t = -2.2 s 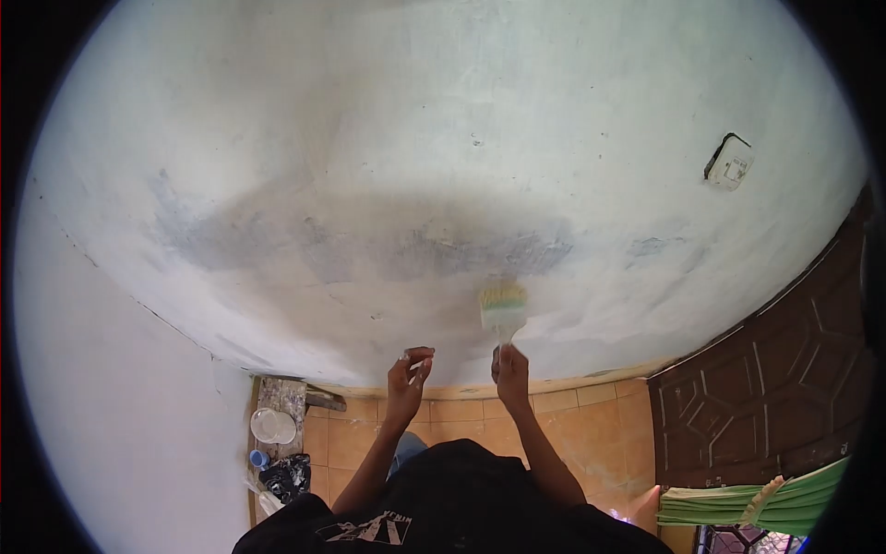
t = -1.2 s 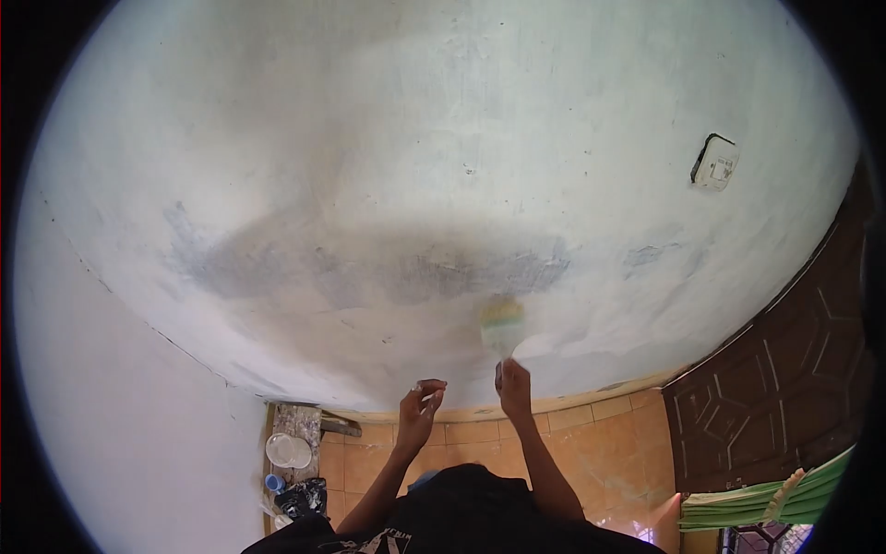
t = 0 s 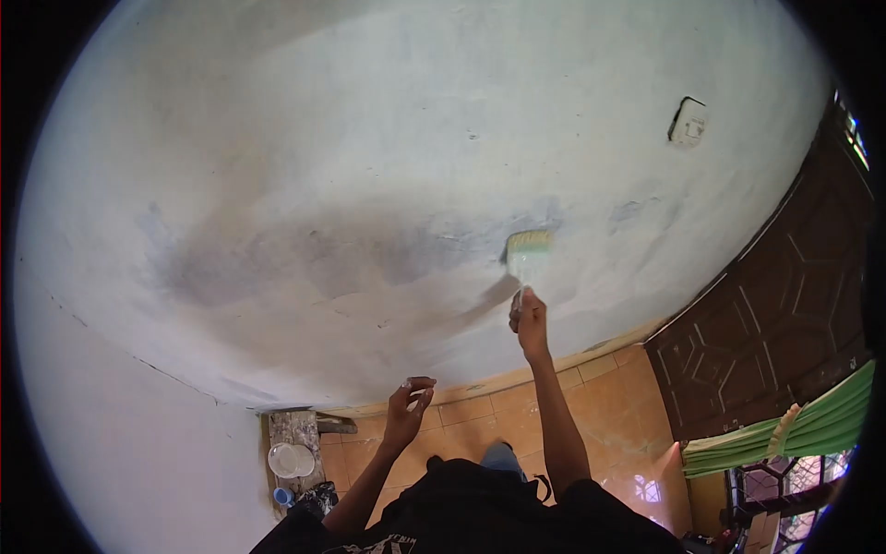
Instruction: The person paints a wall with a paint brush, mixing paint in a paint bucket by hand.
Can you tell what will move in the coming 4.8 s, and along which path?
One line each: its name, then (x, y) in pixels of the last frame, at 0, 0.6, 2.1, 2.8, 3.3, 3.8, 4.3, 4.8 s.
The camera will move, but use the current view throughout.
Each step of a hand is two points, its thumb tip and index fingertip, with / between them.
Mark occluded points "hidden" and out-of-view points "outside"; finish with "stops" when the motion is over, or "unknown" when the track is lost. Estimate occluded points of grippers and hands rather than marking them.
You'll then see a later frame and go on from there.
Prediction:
wide paint brush: (529, 259) (538, 274) (343, 490) (288, 500) (304, 501) (312, 501) (302, 501) (296, 513)
left hand: (429, 389)/(432, 383) (488, 372)/(488, 366) (343, 540)/(339, 534) (308, 529)/(307, 527) (311, 511)/(307, 513) (310, 514)/(308, 516) (309, 518)/(306, 519) (321, 515)/(325, 515)
right hand: (527, 294)/(520, 318) (539, 301)/(536, 324) (369, 503)/(380, 517) (308, 500)/(324, 505) (317, 499)/(324, 494) (325, 494)/(325, 487) (318, 496)/(317, 492) (307, 508)/(307, 502)

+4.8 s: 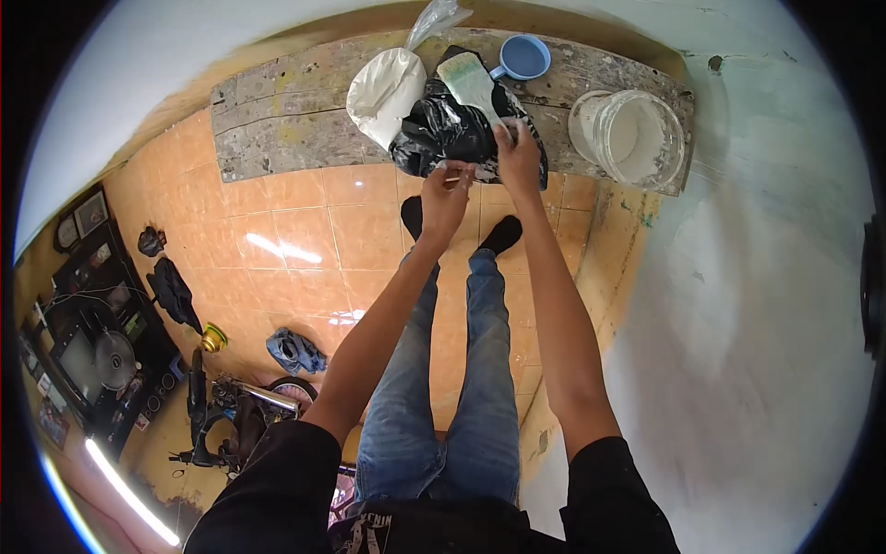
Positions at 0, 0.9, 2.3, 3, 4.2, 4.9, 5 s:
left hand: (473, 168)/(470, 168) (487, 146)/(487, 142) (478, 159)/(478, 151) (473, 145)/(470, 147) (468, 143)/(467, 144) stops
right hand: (492, 125)/(504, 121) (487, 152)/(492, 150) (480, 170)/(485, 160) (492, 141)/(498, 147) (479, 138)/(485, 142) (465, 159)/(480, 157) (478, 156)/(490, 154)

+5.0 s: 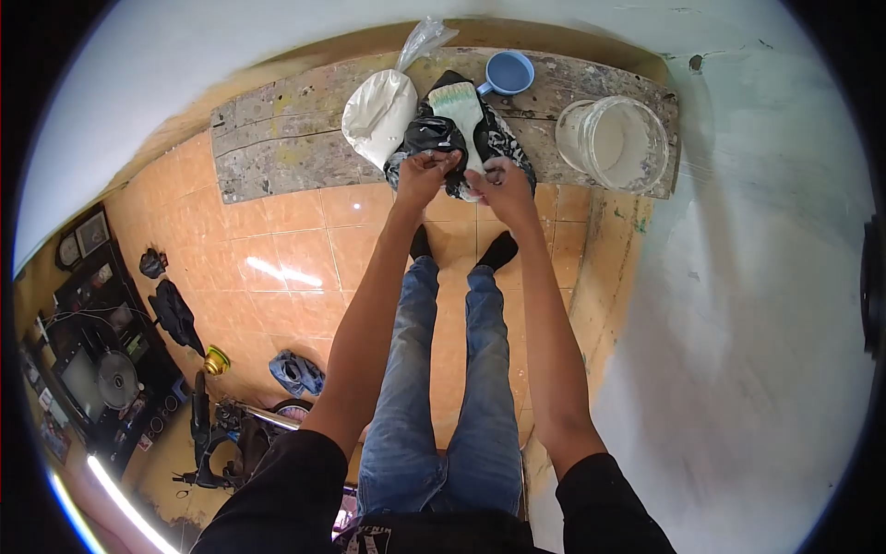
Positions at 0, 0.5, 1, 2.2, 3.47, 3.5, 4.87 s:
wide paint brush: (460, 111) (467, 108) (498, 152) (615, 145) (616, 151) (616, 150) (707, 460)
paint-stained black cloth: (454, 138) (449, 138) (449, 134) (472, 155) stops
left hand: (460, 155)/(457, 161) (462, 161)/(459, 161) (446, 155)/(448, 158) (596, 172)/(568, 152) (599, 173)/(581, 146) (599, 173)/(581, 146) (398, 297)/(393, 273)
right hand: (468, 171)/(481, 169) (480, 134)/(498, 129) (509, 197)/(524, 188) (630, 163)/(638, 137) (625, 163)/(632, 143) (625, 162)/(632, 143) (652, 498)/(653, 482)

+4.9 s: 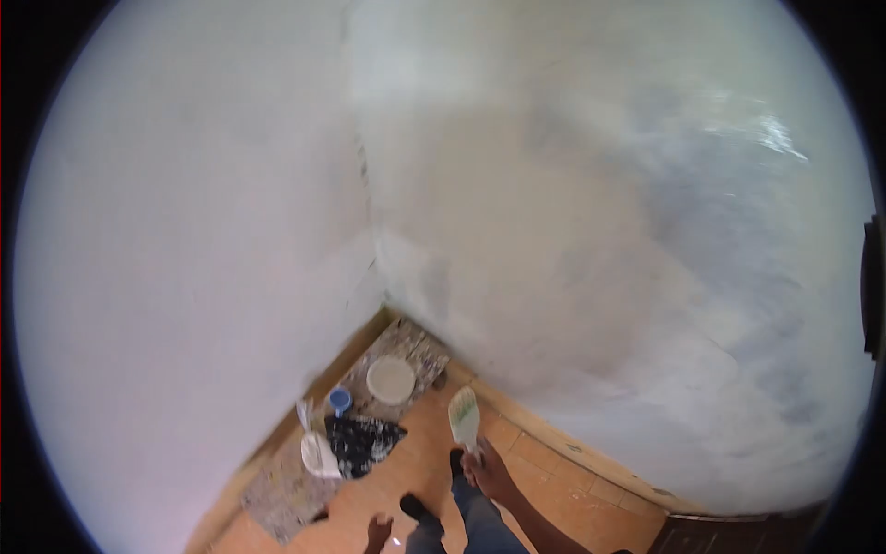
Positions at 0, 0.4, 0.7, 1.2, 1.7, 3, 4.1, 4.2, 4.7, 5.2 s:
wide paint brush: (465, 421) (553, 480) (627, 520) (715, 503) (802, 466) (846, 389) (810, 408) (816, 410) (809, 412) (826, 404)

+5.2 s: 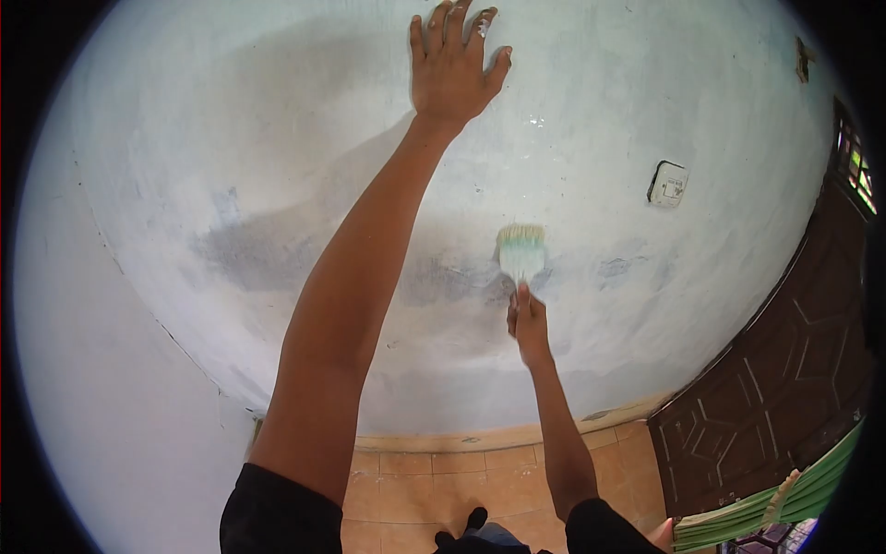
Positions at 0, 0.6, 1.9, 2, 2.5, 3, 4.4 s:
wide paint brush: (522, 256) (525, 271) (536, 234) (539, 184) (536, 222) (525, 250) (506, 254)
right hand: (525, 277)/(516, 305) (527, 289)/(521, 316) (540, 267)/(532, 298) (544, 228)/(536, 263) (529, 265)/(524, 287) (527, 281)/(519, 307) (509, 283)/(503, 310)

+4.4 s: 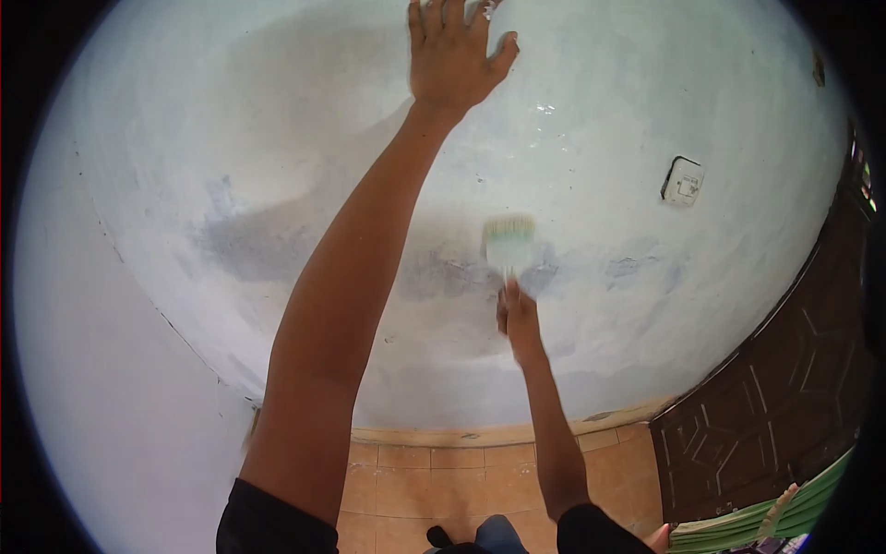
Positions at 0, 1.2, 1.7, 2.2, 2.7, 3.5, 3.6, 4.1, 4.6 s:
wide paint brush: (509, 249) (511, 302) (507, 283) (509, 266) (542, 249) (550, 266) (541, 233) (553, 245) (554, 227)
right hand: (511, 281)/(504, 308) (517, 319)/(511, 343) (508, 308)/(502, 332) (509, 296)/(503, 320) (540, 281)/(533, 308) (547, 298)/(538, 326) (542, 271)/(533, 299) (549, 284)/(534, 307) (558, 268)/(548, 295)

